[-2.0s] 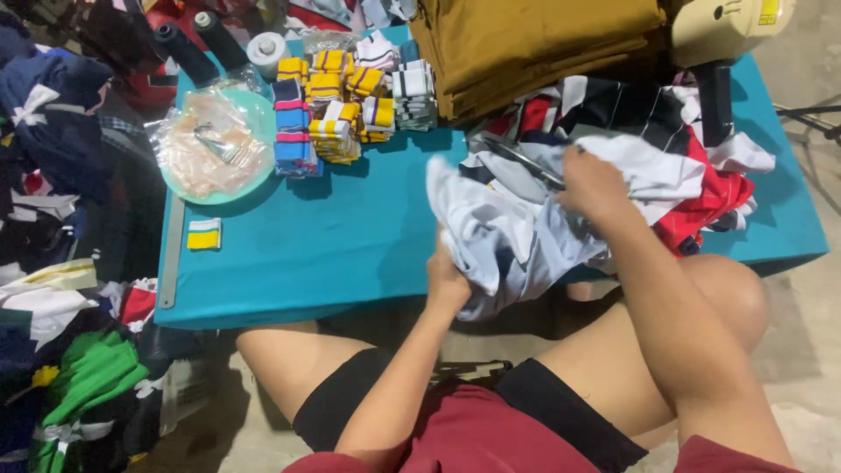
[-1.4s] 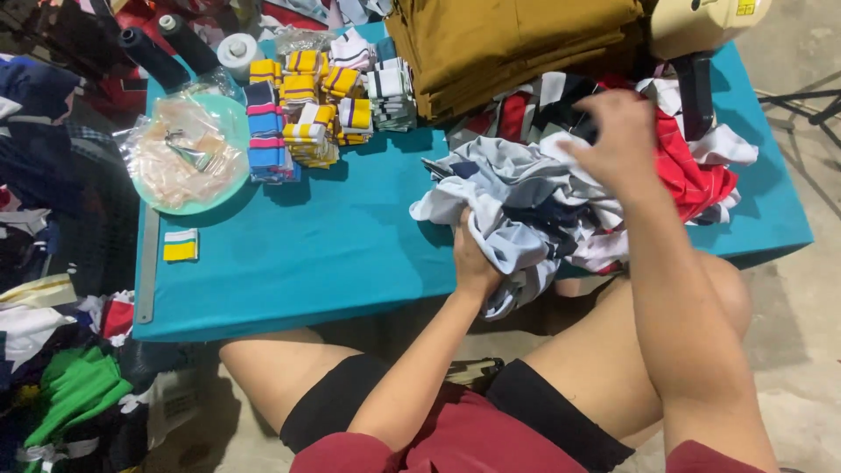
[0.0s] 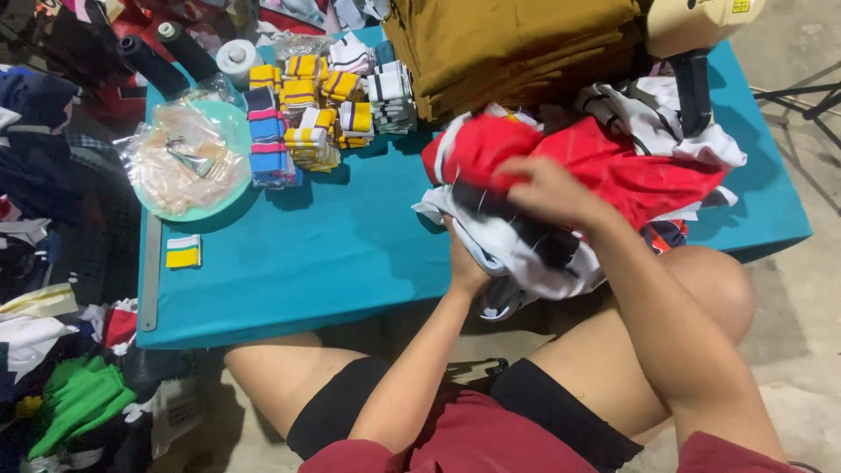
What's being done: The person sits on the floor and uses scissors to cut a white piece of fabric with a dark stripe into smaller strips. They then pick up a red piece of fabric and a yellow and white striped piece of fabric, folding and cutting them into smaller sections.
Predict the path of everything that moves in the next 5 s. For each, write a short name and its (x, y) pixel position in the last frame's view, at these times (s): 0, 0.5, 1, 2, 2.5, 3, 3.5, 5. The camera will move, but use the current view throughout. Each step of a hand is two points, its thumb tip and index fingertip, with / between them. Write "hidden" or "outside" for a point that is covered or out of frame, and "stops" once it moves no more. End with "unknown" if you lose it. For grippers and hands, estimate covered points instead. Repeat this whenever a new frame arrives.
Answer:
pale blue fabric: (493, 263) (514, 283) (577, 260) stops
black and white fabric: (532, 236) (544, 268) hidden hidden hidden hidden hidden hidden
red pinstriped fabric: (585, 168) (572, 177) (600, 159) (633, 150) (626, 153) (627, 154) (622, 156) (614, 162)
yellow fabric with dark stripes: hidden hidden (493, 227) (519, 216) (518, 213) (513, 226) stops
bunch of yellow and white strips: hidden hidden hidden hidden (504, 166) (437, 222) (411, 214) (417, 231)
left hand: (512, 240)/(471, 196) (546, 254)/(521, 226) (608, 220)/(589, 216) (497, 170)/(501, 139) (511, 178)/(511, 156) (424, 226)/(424, 209) (425, 255)/(408, 227) (416, 241)/(409, 225)
right hand: (512, 196)/(493, 178) (478, 262)/(490, 166) (555, 184)/(566, 134) (599, 179)/(608, 127) (572, 177)/(582, 122) (579, 177)/(582, 126) (572, 176)/(575, 125) (557, 159)/(565, 137)

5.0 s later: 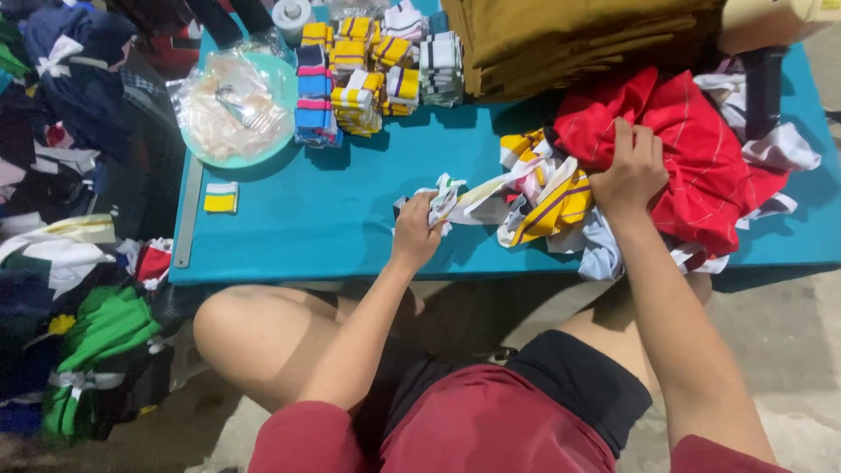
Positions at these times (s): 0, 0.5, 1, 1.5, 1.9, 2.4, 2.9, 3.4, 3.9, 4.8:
red pinstriped fabric: (668, 151) (655, 158) (650, 156) (586, 171) stops
bunch of yellow and white strips: (449, 201) (441, 203) (337, 166) (297, 166) (335, 187) (372, 204) (353, 203) (332, 208) (385, 198) (419, 185)
black strip with white stripe: (401, 210) (381, 213) (356, 216) (330, 219) (332, 229) (334, 240) (345, 253) (351, 258) (350, 256) (400, 189)
pink and white strip: hidden hidden hidden hidden hidden (328, 224) (338, 248) (332, 258) (340, 249) (340, 249)
left hand: (447, 212)/(442, 194) (434, 211)/(434, 187) (358, 166)/(353, 135) (318, 168)/(308, 132) (356, 194)/(347, 161) (394, 215)/(394, 180) (380, 198)/(389, 188) (341, 220)/(346, 177) (379, 217)/(357, 174) (392, 197)/(390, 188)
right hand: (605, 143)/(618, 121) (599, 141)/(621, 117) (595, 171)/(616, 119) (459, 217)/(470, 164) (370, 222)/(356, 218) (390, 187)/(385, 191) (446, 209)/(452, 173) (349, 217)/(363, 172) (433, 183)/(426, 164) (444, 187)/(440, 162)

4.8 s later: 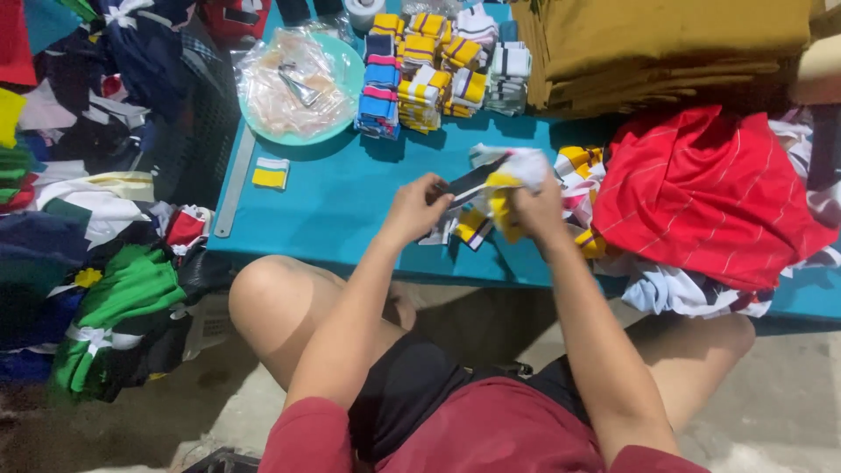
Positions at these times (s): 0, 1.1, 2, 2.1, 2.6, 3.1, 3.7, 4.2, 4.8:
bunch of yellow and white strips: (513, 184) (669, 165) (608, 171) stops
black strip with white stripe: (463, 188) (429, 194) (470, 242) (485, 239) (486, 172) (469, 185) (483, 208) (508, 232) (455, 211)
pink and white strip: (440, 230) (446, 208) (485, 205) (498, 205) (569, 200) (578, 199) (598, 198) stops
left hand: (453, 195)/(450, 185) (451, 218)/(430, 191) (463, 189)/(467, 182) (449, 185)/(454, 180) (426, 178)/(437, 169) (383, 169)/(407, 162) (498, 254)/(508, 219) (471, 177)/(492, 214) (424, 165)/(435, 158)
right hand: (506, 191)/(504, 166) (717, 167)/(718, 138) (490, 224)/(490, 200) (520, 208)/(518, 189) (596, 198)/(580, 167) (631, 180)/(615, 154) (508, 192)/(485, 207) (502, 201)/(490, 202) (492, 266)/(486, 256)

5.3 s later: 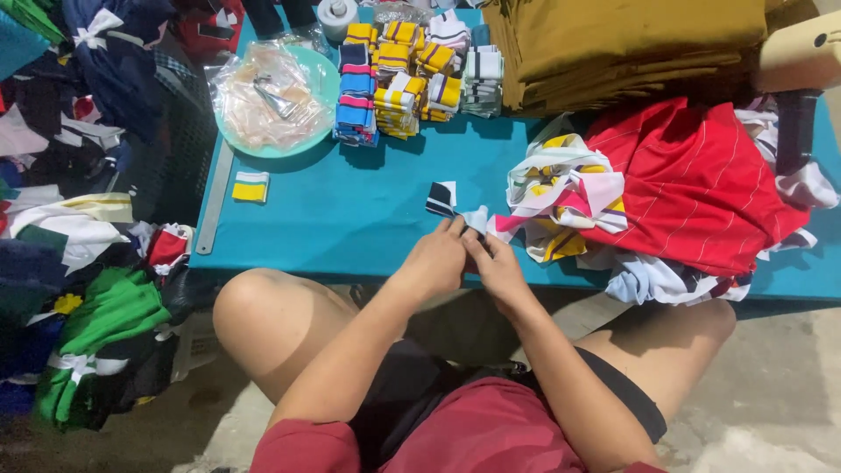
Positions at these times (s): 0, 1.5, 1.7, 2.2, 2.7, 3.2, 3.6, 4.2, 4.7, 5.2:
black strip with white stripe: (453, 213) (483, 241) (480, 241) (475, 250) (468, 241) (475, 242) (467, 241) (428, 221) (422, 202) (419, 214)
left hand: (453, 264)/(461, 247) (478, 229)/(483, 198) (453, 208)/(468, 199) (459, 226)/(469, 186) (459, 212)/(447, 168) (459, 221)/(480, 206) (458, 211)/(479, 207) (383, 168)/(398, 164) (363, 158)/(381, 161) (354, 181)/(369, 182)
right hand: (469, 235)/(459, 242) (490, 244)/(472, 213) (487, 253)/(469, 219) (482, 249)/(467, 222) (467, 247)/(457, 217) (469, 244)/(461, 216) (461, 239)/(463, 198) (453, 253)/(457, 261) (472, 242)/(476, 246) (468, 235)/(468, 229)

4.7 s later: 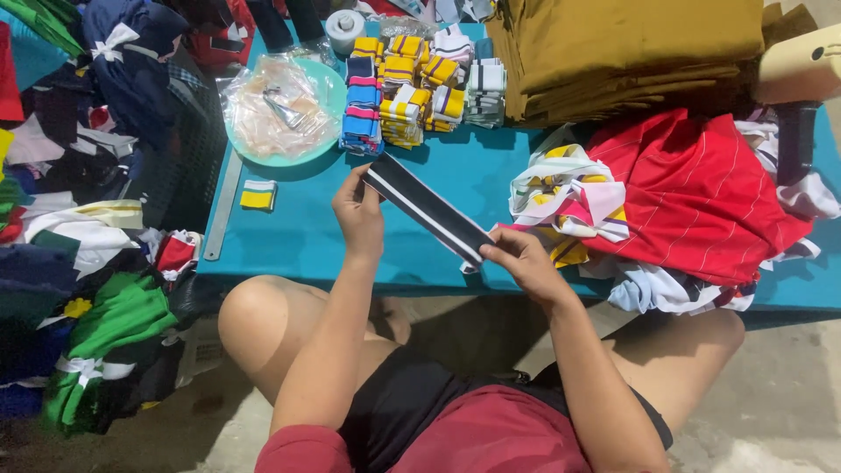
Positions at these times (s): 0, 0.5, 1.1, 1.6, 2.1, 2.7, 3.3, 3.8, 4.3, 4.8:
black strip with white stripe: (427, 210) (423, 225) (447, 243) (433, 235) (426, 233) stops
left hand: (369, 167)/(387, 170) (360, 190)/(375, 191) (415, 231)/(420, 197) (478, 252)/(467, 247) (477, 250)/(466, 248) (476, 249)/(469, 250) (474, 250)/(467, 251) (501, 280)/(504, 275) (484, 235)/(505, 243) (518, 272)/(522, 266)
right hand: (476, 250)/(480, 254) (471, 243)/(472, 237) (472, 246)/(471, 242) (477, 240)/(472, 245) (478, 239)/(473, 244) (478, 235)/(471, 240) (512, 245)/(524, 223) (484, 286)/(500, 235) (446, 331)/(443, 266) (451, 304)/(449, 247)

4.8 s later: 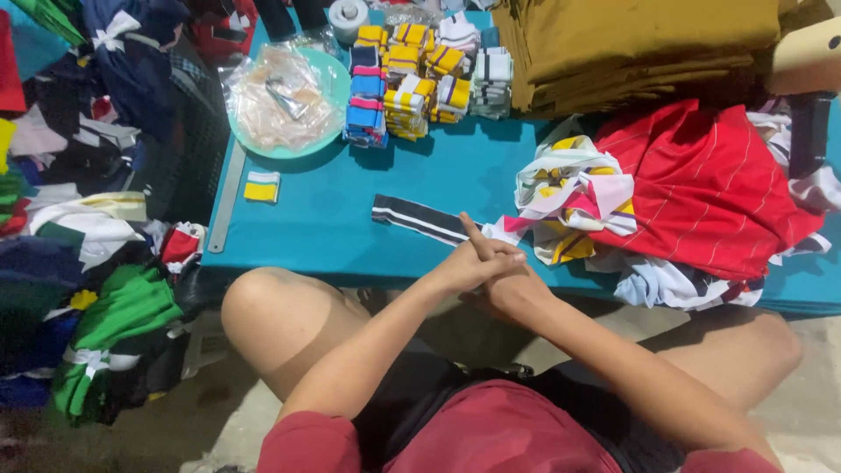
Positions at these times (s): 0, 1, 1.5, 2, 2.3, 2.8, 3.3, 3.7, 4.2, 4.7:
pink and white strip: (557, 205) (557, 205) (557, 205) (557, 205) (557, 205) (557, 205) (557, 205) (552, 205) (545, 192) (542, 192)
left hand: (522, 266)/(526, 261) (460, 187)/(447, 213) (461, 183)/(451, 206) (435, 184)/(425, 206) (477, 238)/(474, 234) (480, 253)/(479, 244) (474, 239)/(476, 234) (479, 241)/(473, 236) (484, 241)/(480, 236) (478, 236)/(478, 233)
right hand: (454, 298)/(452, 241) (439, 305)/(452, 289) (435, 303)/(434, 296) (487, 271)/(501, 274) (504, 295)/(512, 291) (550, 264)/(550, 231) (529, 285)/(512, 249) (550, 242)/(538, 208) (507, 255)/(503, 241) (493, 262)/(500, 249)

